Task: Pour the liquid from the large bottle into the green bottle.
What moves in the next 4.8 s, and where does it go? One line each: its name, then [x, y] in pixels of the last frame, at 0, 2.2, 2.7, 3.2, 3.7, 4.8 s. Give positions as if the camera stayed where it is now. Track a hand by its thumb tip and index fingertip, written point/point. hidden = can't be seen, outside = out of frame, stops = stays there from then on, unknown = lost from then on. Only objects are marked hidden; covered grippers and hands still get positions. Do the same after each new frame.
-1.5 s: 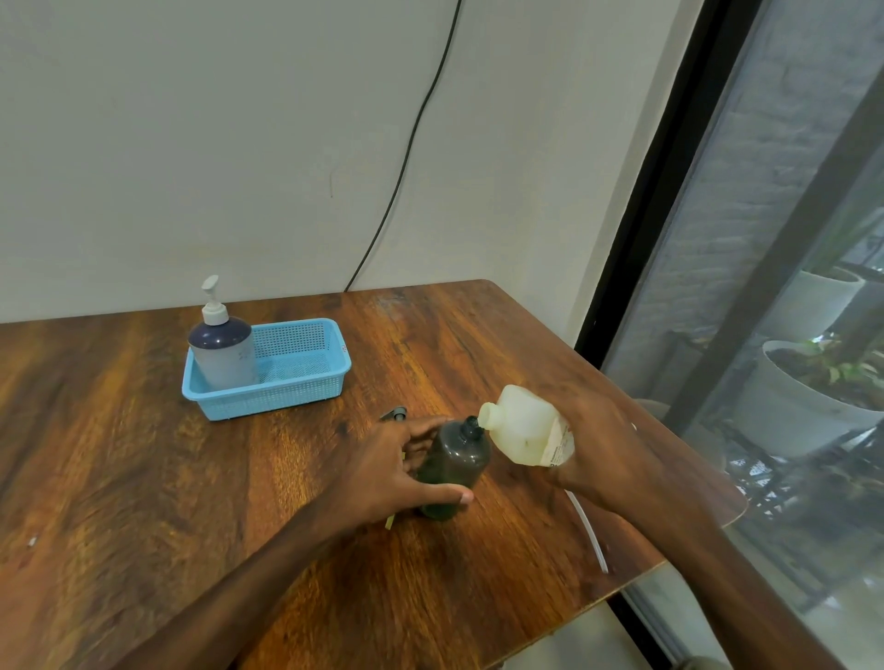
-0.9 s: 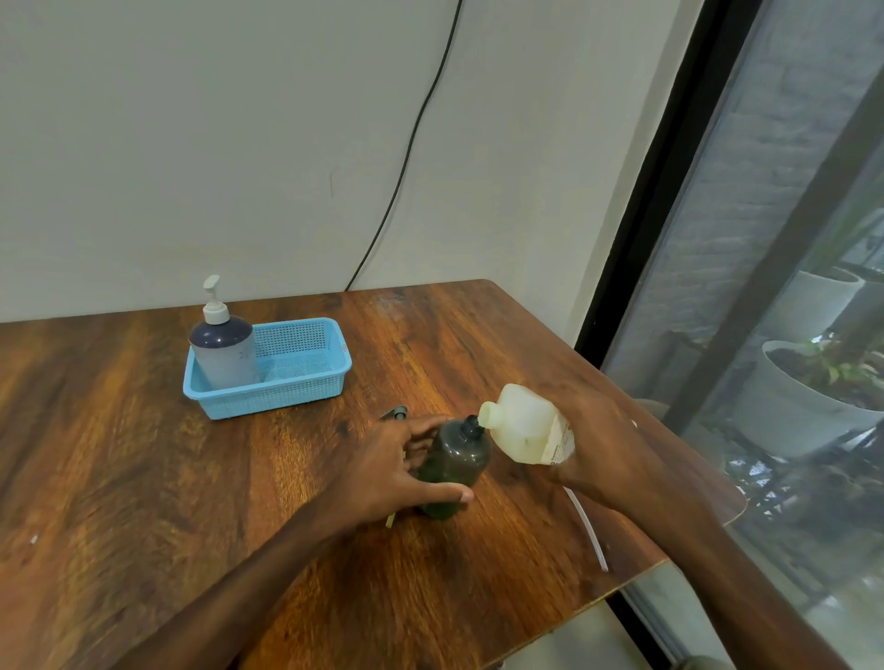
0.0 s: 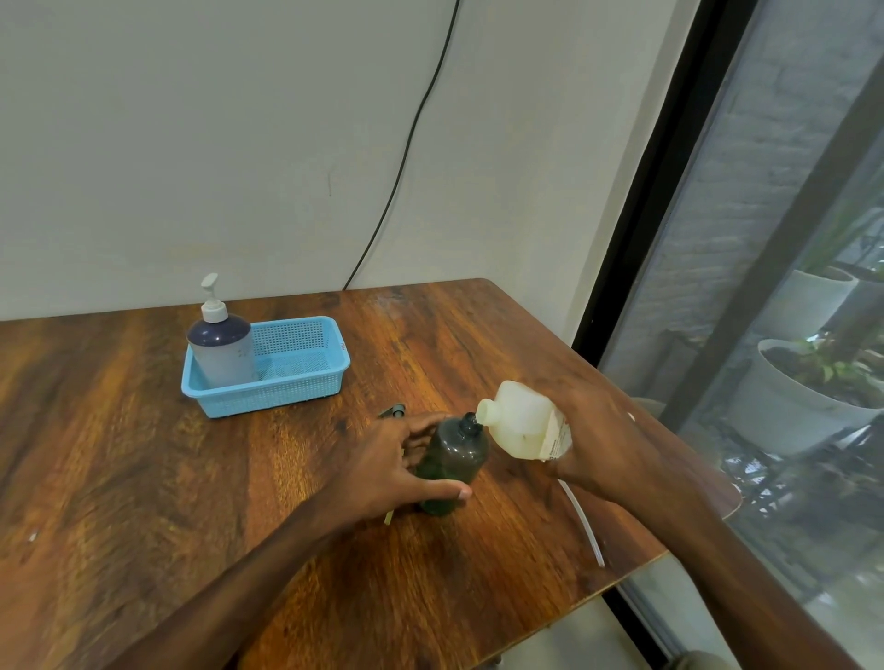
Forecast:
right hand: [534, 448]/[527, 387] [524, 449]/[496, 396] [524, 462]/[490, 411] [541, 460]/[520, 384] [535, 454]/[519, 387] [536, 451]/[528, 386]

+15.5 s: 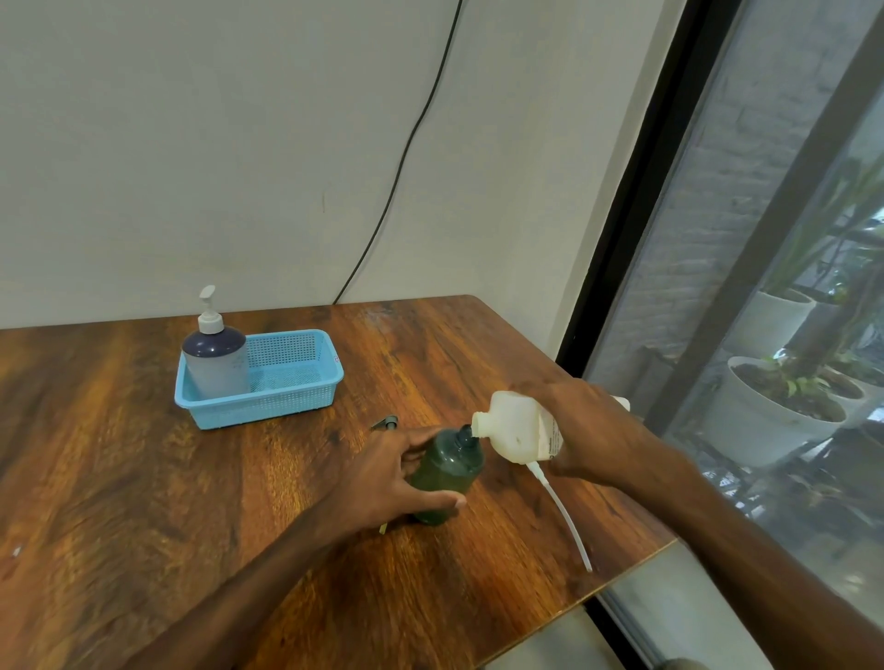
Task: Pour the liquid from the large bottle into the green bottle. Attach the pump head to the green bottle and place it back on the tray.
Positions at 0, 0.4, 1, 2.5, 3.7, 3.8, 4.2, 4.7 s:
large translucent refill bottle: [525, 427] [526, 428] [527, 427] [512, 445] [514, 425] stops
dark green pump head with tube: [388, 423] [388, 423] [388, 423] [388, 423] [398, 440] [398, 440] [389, 398] [487, 327]
left hand: [462, 501]/[459, 426] [462, 499]/[460, 427] [462, 499]/[459, 425] [457, 511]/[444, 434] [399, 511]/[392, 494] [389, 508]/[388, 499] [365, 474]/[372, 476] [454, 418]/[446, 401]
right hand: [541, 454]/[509, 391] [540, 455]/[508, 392] [541, 454]/[508, 390] [485, 473]/[508, 411] [506, 517]/[531, 474] [507, 519]/[527, 477] [505, 507]/[509, 489] [469, 355]/[472, 335]

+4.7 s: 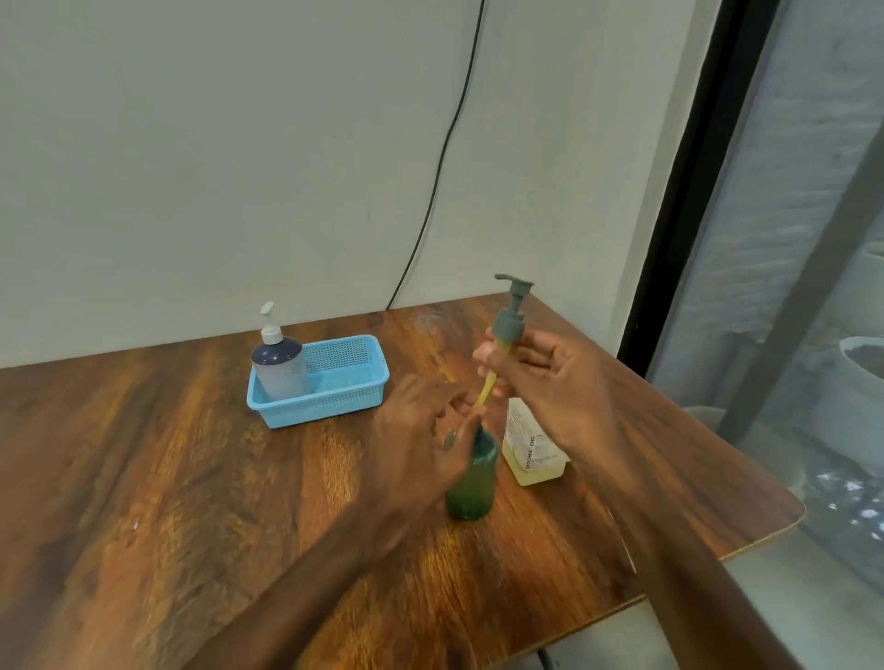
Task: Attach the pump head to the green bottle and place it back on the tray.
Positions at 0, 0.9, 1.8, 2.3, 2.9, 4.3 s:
dark green pump head with tube: [508, 323] [485, 332] [474, 418] [473, 422] stops
left hand: [479, 414]/[470, 397] [510, 478]/[484, 421] [498, 481]/[484, 431] [498, 481]/[485, 428] [494, 483]/[484, 439] [493, 486]/[483, 440]
right hand: [485, 352]/[492, 332] [473, 345]/[468, 321] [456, 435]/[475, 397] [463, 446]/[473, 392] [451, 435]/[474, 384] [453, 432]/[474, 413]

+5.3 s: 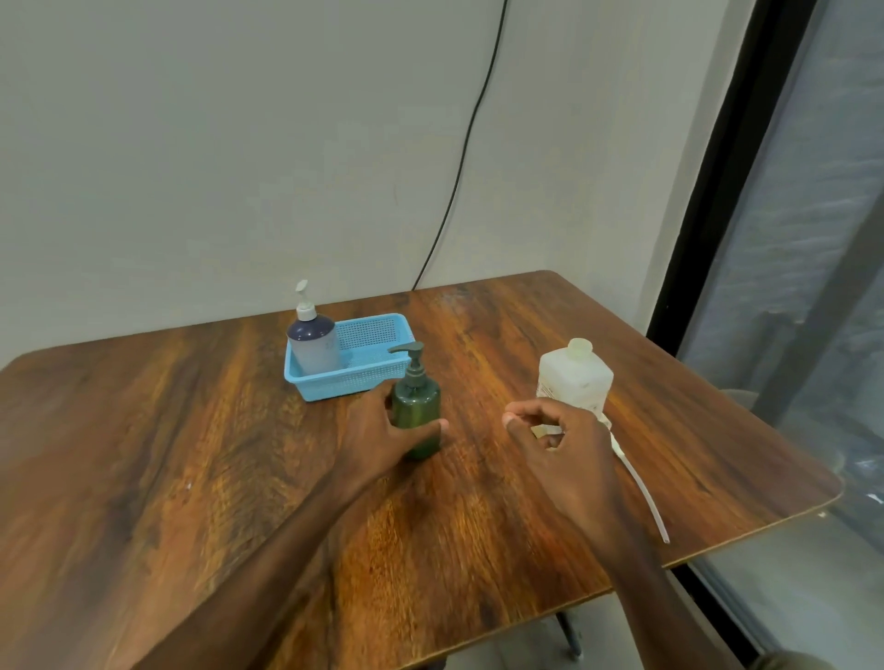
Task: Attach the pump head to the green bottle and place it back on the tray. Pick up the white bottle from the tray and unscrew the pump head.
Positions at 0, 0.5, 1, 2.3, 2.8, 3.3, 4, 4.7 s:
green bottle: [416, 417] [417, 417] [417, 417] [389, 315] [373, 332] [353, 322] stops
dark green pump head with tube: [414, 372] [412, 370] [412, 370] [398, 266] [378, 302] stops
white pump bottle with purple top: [314, 344] [314, 344] [314, 344] [314, 344] [314, 344] [314, 344] [308, 342] [378, 352]
left hand: [450, 425]/[414, 387] [451, 438]/[380, 380] [528, 434]/[517, 390] [366, 384]/[366, 361] [371, 397]/[369, 366] [346, 376]/[344, 361] [292, 372]/[284, 363] [314, 359]/[310, 343]
right hand: [510, 414]/[509, 407] [546, 434]/[543, 423] [601, 426]/[601, 411] [377, 322]/[409, 289] [367, 341]/[388, 318] [380, 329]/[392, 316] [285, 354]/[321, 320] [350, 361]/[379, 311]

